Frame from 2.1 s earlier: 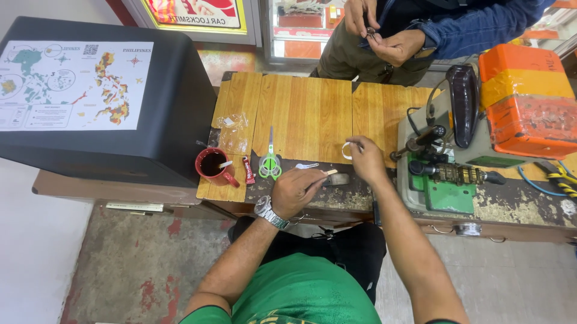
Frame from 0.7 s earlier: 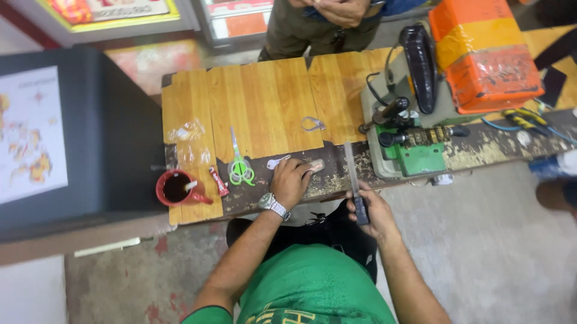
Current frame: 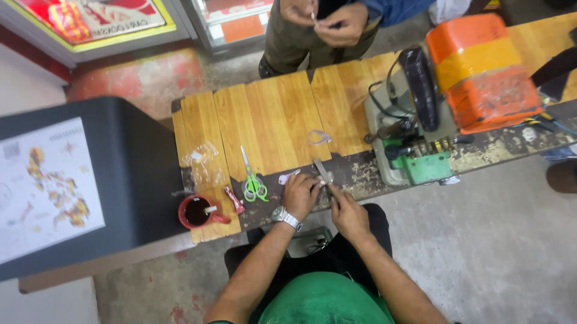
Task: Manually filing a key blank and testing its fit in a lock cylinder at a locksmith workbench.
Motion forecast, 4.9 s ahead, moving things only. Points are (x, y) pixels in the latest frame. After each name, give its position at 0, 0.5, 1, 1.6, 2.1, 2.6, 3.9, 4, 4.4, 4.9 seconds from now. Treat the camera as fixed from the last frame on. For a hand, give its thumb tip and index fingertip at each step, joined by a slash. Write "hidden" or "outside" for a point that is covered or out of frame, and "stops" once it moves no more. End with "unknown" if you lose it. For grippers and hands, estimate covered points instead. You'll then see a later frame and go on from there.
flat file with black handle: (327, 180) (322, 189) (317, 184) (345, 204) (360, 217) hidden (344, 206) (336, 209) (327, 205) (320, 181)
left hand: (320, 185)/(318, 183) (317, 185)/(315, 182) (319, 185)/(317, 183) (318, 186)/(317, 184) (319, 186)/(318, 179) (419, 227)/(425, 209) (320, 183)/(317, 178) (320, 183)/(317, 178) (320, 183)/(317, 180) (320, 184)/(318, 183)
right hand: (333, 201)/(329, 185) (329, 200)/(324, 184) (330, 200)/(324, 183) (357, 203)/(346, 189) (370, 207)/(357, 201) (347, 198)/(346, 201) (350, 202)/(348, 183) (344, 209)/(339, 184) (339, 214)/(334, 195) (332, 193)/(326, 175)

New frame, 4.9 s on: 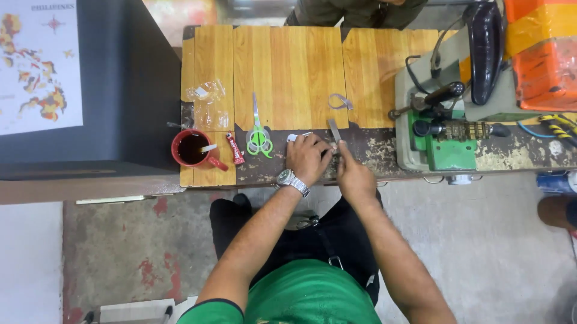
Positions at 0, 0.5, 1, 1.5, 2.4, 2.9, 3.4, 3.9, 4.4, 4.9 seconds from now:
flat file with black handle: (338, 140) (341, 154) (343, 161) (342, 142) (340, 143) (335, 146) (332, 144) (333, 154) (334, 150) (339, 161)
right hand: (341, 163)/(339, 143) (344, 179)/(343, 157) (345, 185)/(343, 166) (340, 165)/(339, 145) (339, 165)/(338, 146) (335, 169)/(333, 151) (333, 164)/(331, 145) (334, 179)/(333, 159) (334, 171)/(332, 152) (342, 186)/(340, 165)

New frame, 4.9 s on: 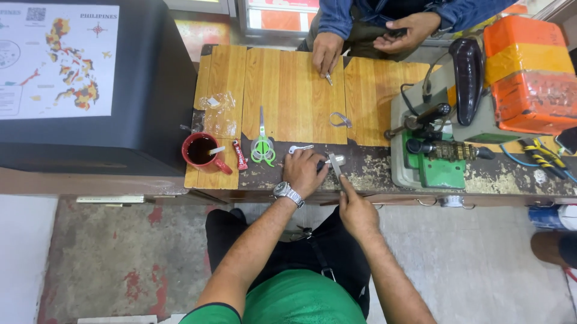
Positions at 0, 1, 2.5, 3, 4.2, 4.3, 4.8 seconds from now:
flat file with black handle: (338, 174) (339, 159) (341, 166) (340, 164) (330, 157) (331, 162) (338, 157)
right hand: (340, 197)/(339, 178) (338, 180)/(338, 161) (339, 186)/(339, 169) (339, 185)/(339, 166) (329, 177)/(328, 158) (328, 181)/(328, 163) (343, 174)/(337, 159)

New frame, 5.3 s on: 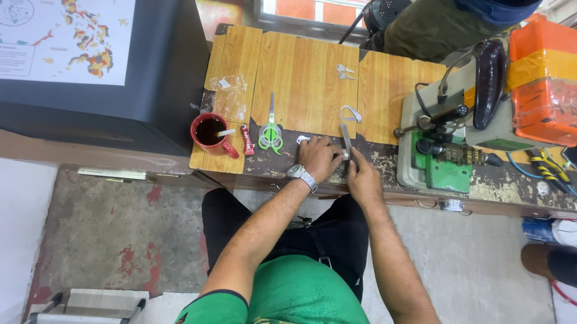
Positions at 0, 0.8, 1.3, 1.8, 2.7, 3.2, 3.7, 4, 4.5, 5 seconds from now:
flat file with black handle: (348, 146) (348, 161) (349, 149) (349, 145) (362, 166) (349, 167) (353, 163) (358, 164) (362, 160) (350, 150)
right hand: (351, 163)/(351, 149) (346, 185)/(347, 167) (347, 169)/(348, 153) (351, 161)/(351, 147) (359, 187)/(364, 167) (349, 193)/(351, 172) (351, 182)/(352, 166) (354, 188)/(357, 169) (358, 180)/(365, 162) (347, 171)/(348, 156)

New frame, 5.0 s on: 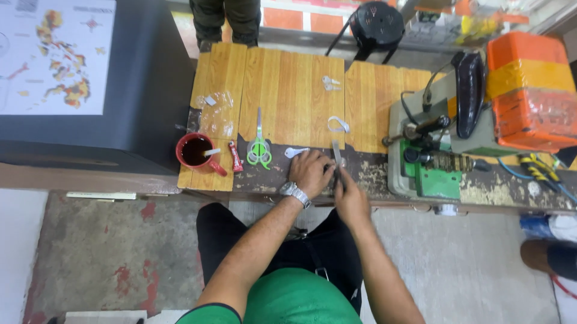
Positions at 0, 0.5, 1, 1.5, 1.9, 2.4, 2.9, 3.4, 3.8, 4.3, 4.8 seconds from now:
flat file with black handle: (338, 163) (340, 168) (351, 171) (340, 183) (339, 174) (343, 168) (352, 178) (356, 183) (340, 174) (351, 175) (354, 173)
left hand: (333, 168)/(330, 166) (331, 170)/(328, 167) (329, 167)/(326, 165) (329, 167)/(326, 164) (328, 166)/(326, 165) (329, 166)/(327, 164) (329, 166)/(327, 164) (320, 170)/(320, 157) (322, 164)/(323, 158) stops
right hand: (336, 184)/(337, 169) (337, 189)/(338, 172) (349, 190)/(351, 171) (338, 206)/(338, 188) (336, 196)/(338, 177) (340, 185)/(342, 168) (347, 193)/(352, 174) (347, 205)/(359, 178) (331, 195)/(338, 171) (348, 190)/(354, 168) (349, 188)/(354, 169)

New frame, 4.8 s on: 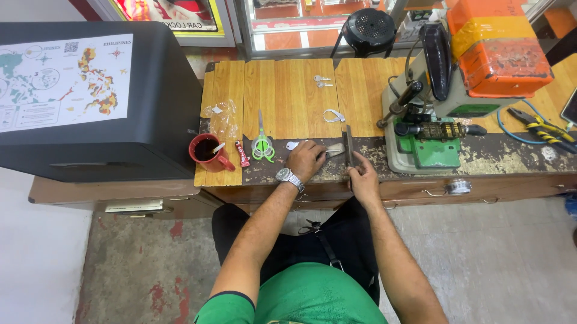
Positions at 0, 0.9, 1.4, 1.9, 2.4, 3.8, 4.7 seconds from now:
metal key blank: (334, 153) (280, 206) (322, 173) (316, 201) stops
flat file with black handle: (350, 153) (362, 153) (370, 152) stops
small metal caliper: (334, 116) (331, 119) (342, 164) (330, 196) (321, 199) stops
left hand: (324, 155)/(324, 150) (272, 215)/(275, 216) (317, 177)/(314, 178) (308, 207)/(307, 205) (304, 201)/(302, 201) (302, 198)/(305, 195) (306, 200)/(309, 198)
right hand: (350, 170)/(353, 152) (331, 127)/(339, 121) (345, 163)/(341, 162) (329, 196)/(320, 188) (321, 197)/(317, 200) (325, 191)/(318, 181) (326, 192)/(320, 184)

